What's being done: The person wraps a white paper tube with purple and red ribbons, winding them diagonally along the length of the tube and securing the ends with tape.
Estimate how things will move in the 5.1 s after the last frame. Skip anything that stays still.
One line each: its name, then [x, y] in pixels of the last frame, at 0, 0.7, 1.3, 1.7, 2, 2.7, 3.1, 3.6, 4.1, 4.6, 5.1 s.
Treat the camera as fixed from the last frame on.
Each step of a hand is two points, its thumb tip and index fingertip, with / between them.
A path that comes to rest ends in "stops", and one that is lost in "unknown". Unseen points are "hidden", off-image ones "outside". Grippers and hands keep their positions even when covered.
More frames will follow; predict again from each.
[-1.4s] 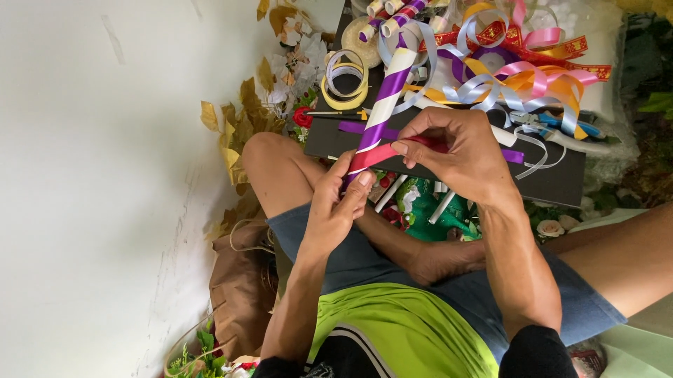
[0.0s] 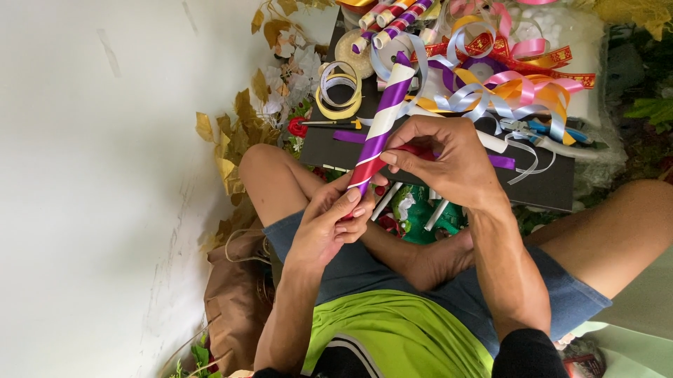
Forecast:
paper tube with purple ribbon: [379, 132] [386, 138] [372, 141] [374, 146] [377, 155] [381, 159] [386, 162] [393, 155] [375, 152] [363, 156] [366, 162]
red satin ribbon strip: [372, 167] [377, 164] [378, 160] [381, 162] [383, 163] [386, 163] [389, 166] [393, 160] [394, 153] [383, 150] [383, 151]
left hand: [361, 193]/[379, 179] [369, 183]/[372, 157] [362, 167]/[377, 186] [362, 168]/[379, 190] [365, 171]/[383, 194] [368, 176]/[384, 198] [368, 174]/[383, 206] [371, 176]/[403, 177] [370, 161]/[377, 179] [357, 158]/[371, 186] [357, 160]/[374, 189]
right hand: [380, 154]/[385, 155] [386, 157]/[393, 156] [401, 154]/[400, 152] [402, 152]/[402, 149] [403, 152]/[404, 150] [402, 150]/[404, 148] [403, 158]/[407, 151] [405, 153]/[407, 150] [385, 152]/[385, 151] [404, 141]/[406, 140] [405, 135]/[409, 141]

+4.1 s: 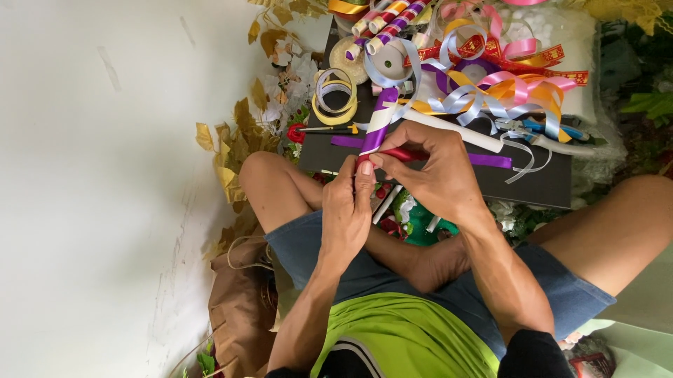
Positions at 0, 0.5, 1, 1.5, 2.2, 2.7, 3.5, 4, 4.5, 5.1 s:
paper tube with purple ribbon: [369, 155] [357, 159] [361, 166] [365, 172] [372, 178] [379, 183] [382, 174] [375, 182] [380, 188] [388, 195]
left hand: [364, 165]/[373, 182] [352, 162]/[366, 189] [352, 164]/[370, 192] [354, 166]/[370, 195] [358, 171]/[375, 198] [368, 174]/[383, 208] [377, 160]/[404, 173] [370, 157]/[390, 184] [369, 160]/[391, 190] [374, 161]/[392, 198]
right hand: [378, 155]/[378, 154] [396, 144]/[398, 143] [397, 138]/[401, 143] [395, 135]/[400, 139] [397, 135]/[403, 141] [397, 139]/[407, 140] [390, 146]/[395, 145] [400, 141]/[403, 140] [403, 139]/[408, 142] [400, 142]/[408, 144]

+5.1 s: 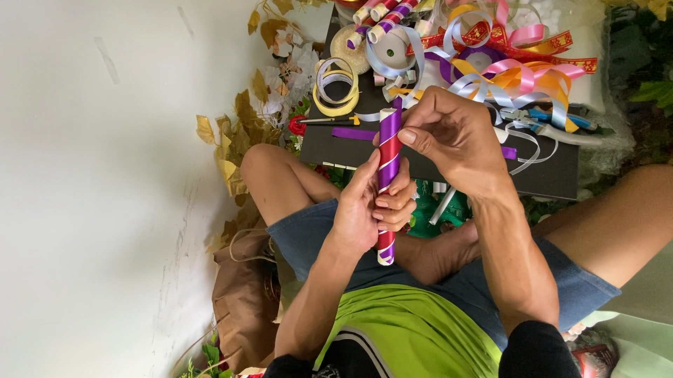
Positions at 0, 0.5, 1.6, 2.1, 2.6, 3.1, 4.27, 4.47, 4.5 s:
paper tube with purple ribbon: [388, 186] [381, 178] [294, 195] [307, 196] [323, 206] [337, 219] [350, 221] [357, 223] [357, 223]
red satin ribbon strip: [390, 149] [382, 159] [295, 198] [307, 198] [323, 206] [336, 223] [349, 225] [356, 226] [355, 226]
small piece of tape: hidden hidden [344, 165] [344, 165] [342, 163] [336, 182] [343, 181] stops
left hand: [374, 151]/[392, 189] [374, 151]/[397, 153] [272, 167]/[298, 176] [290, 165]/[314, 177] [314, 168]/[337, 186] [344, 178]/[358, 201] [354, 195]/[363, 208] [360, 195]/[368, 209] [360, 195]/[368, 209]
right hand: [401, 131]/[409, 133] [386, 138]/[390, 139] [358, 165]/[353, 158] [357, 165]/[354, 169] [354, 160]/[347, 159] [365, 180]/[344, 183] [360, 177]/[353, 186] stops

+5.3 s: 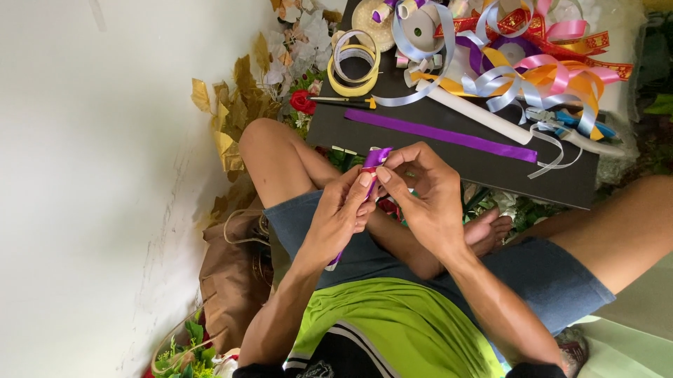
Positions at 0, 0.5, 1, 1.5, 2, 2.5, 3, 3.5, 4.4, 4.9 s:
paper tube with purple ribbon: [355, 208] [359, 210] [363, 212] [365, 217] [373, 219] [349, 176] [309, 188] [308, 185] [311, 185] [325, 192]
red satin ribbon strip: [368, 172] [371, 171] [375, 173] [355, 246] [365, 249] [349, 178] [310, 190] [309, 186] [311, 186] [325, 199]
left hand: [368, 172]/[376, 195] [372, 170]/[380, 196] [376, 172]/[384, 199] [373, 179]/[380, 207] [380, 177]/[391, 203] [324, 147]/[351, 145] [298, 163]/[312, 161] [298, 162]/[313, 157] [303, 161]/[318, 161] [336, 162]/[343, 158]
right hand: [381, 170]/[385, 166] [387, 165]/[389, 169] [389, 167]/[391, 172] [390, 165]/[403, 152] [386, 172]/[402, 139] [382, 169]/[361, 172] [358, 206]/[357, 198] [575, 114]/[578, 105] outside outside

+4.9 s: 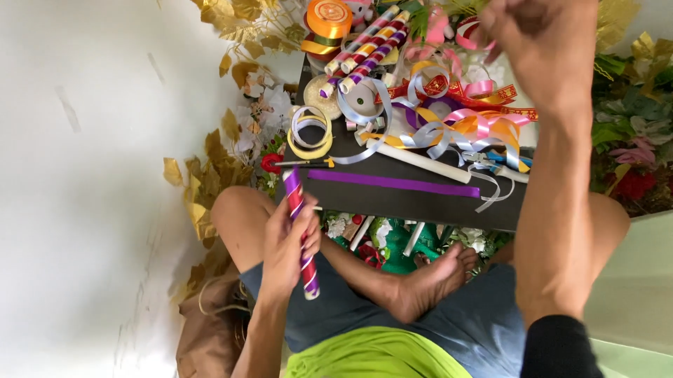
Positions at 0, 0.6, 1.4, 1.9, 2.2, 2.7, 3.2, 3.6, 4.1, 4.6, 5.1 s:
paper tube with purple ribbon: [302, 233] [359, 231] [336, 230] [328, 224] [328, 224] [361, 233] [348, 222] [387, 232] [401, 239] [398, 244] [351, 266]
red satin ribbon strip: [303, 239] [346, 199] [318, 200] [315, 200] [319, 203] [362, 213] [350, 232] [405, 265] [402, 243] [409, 261] [351, 267]
thin gold ribbon strip: [475, 50] [401, 196] [371, 218] [364, 223] [366, 235] [397, 220] [349, 203] [357, 294] [376, 243] [365, 221] [347, 262]
left hand: [309, 206]/[316, 201] [384, 204]/[391, 209] [363, 199]/[368, 195] [364, 196]/[365, 192] [366, 200]/[368, 198] [403, 221]/[404, 215] [337, 190]/[354, 177] [361, 209]/[375, 186] [367, 215]/[370, 184] [359, 214]/[375, 193] [319, 233]/[335, 224]
right hand: [484, 9]/[476, 16] [423, 179]/[422, 183] [391, 224]/[395, 247] [378, 247]/[378, 255] [378, 265]/[380, 266] [399, 205]/[394, 200] [399, 291]/[375, 281] [370, 242]/[364, 235] [376, 203]/[377, 201] [371, 202]/[376, 200] [328, 228]/[330, 222]

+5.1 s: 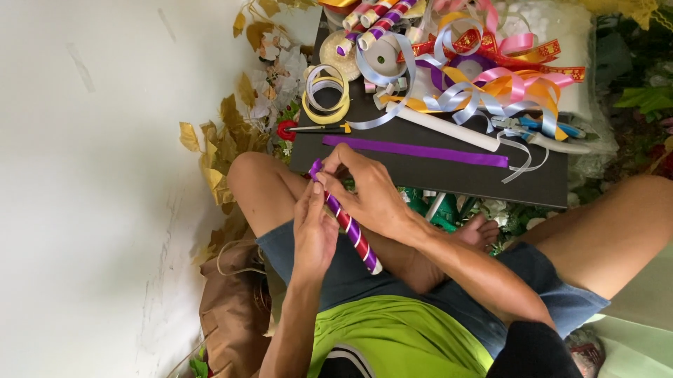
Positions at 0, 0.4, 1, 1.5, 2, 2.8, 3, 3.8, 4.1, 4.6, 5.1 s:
paper tube with purple ribbon: [346, 218] [319, 223] [313, 228] [319, 241] [335, 270] [340, 276] [337, 275] [344, 258] [347, 258] [352, 258] [352, 258]
red satin ribbon strip: [346, 219] [319, 225] [313, 229] [319, 242] [335, 270] [340, 276] [337, 273] [344, 261] [347, 260] [352, 261] [352, 261]
thin gold ribbon strip: [343, 214] [316, 219] [311, 224] [318, 237] [335, 263] [340, 268] [338, 268] [344, 254] [346, 254] [351, 254] [352, 254]
small piece of tape: hidden [335, 175] [335, 175] [334, 174] [331, 219] [346, 233] [346, 227] [349, 212] stops
left hand: [316, 187]/[332, 179] [288, 194]/[309, 190] [283, 197]/[305, 194] [297, 201]/[319, 202] [335, 222]/[356, 231] [350, 227]/[366, 242] [346, 225]/[361, 239] [341, 218]/[363, 224] stops
right hand: [323, 179]/[325, 173] [409, 129]/[412, 130] [342, 174]/[337, 169] [340, 167]/[339, 172] [348, 211]/[337, 217] [360, 225]/[359, 233] [371, 220]/[355, 224] [361, 204]/[358, 189] [355, 207]/[355, 208] stops

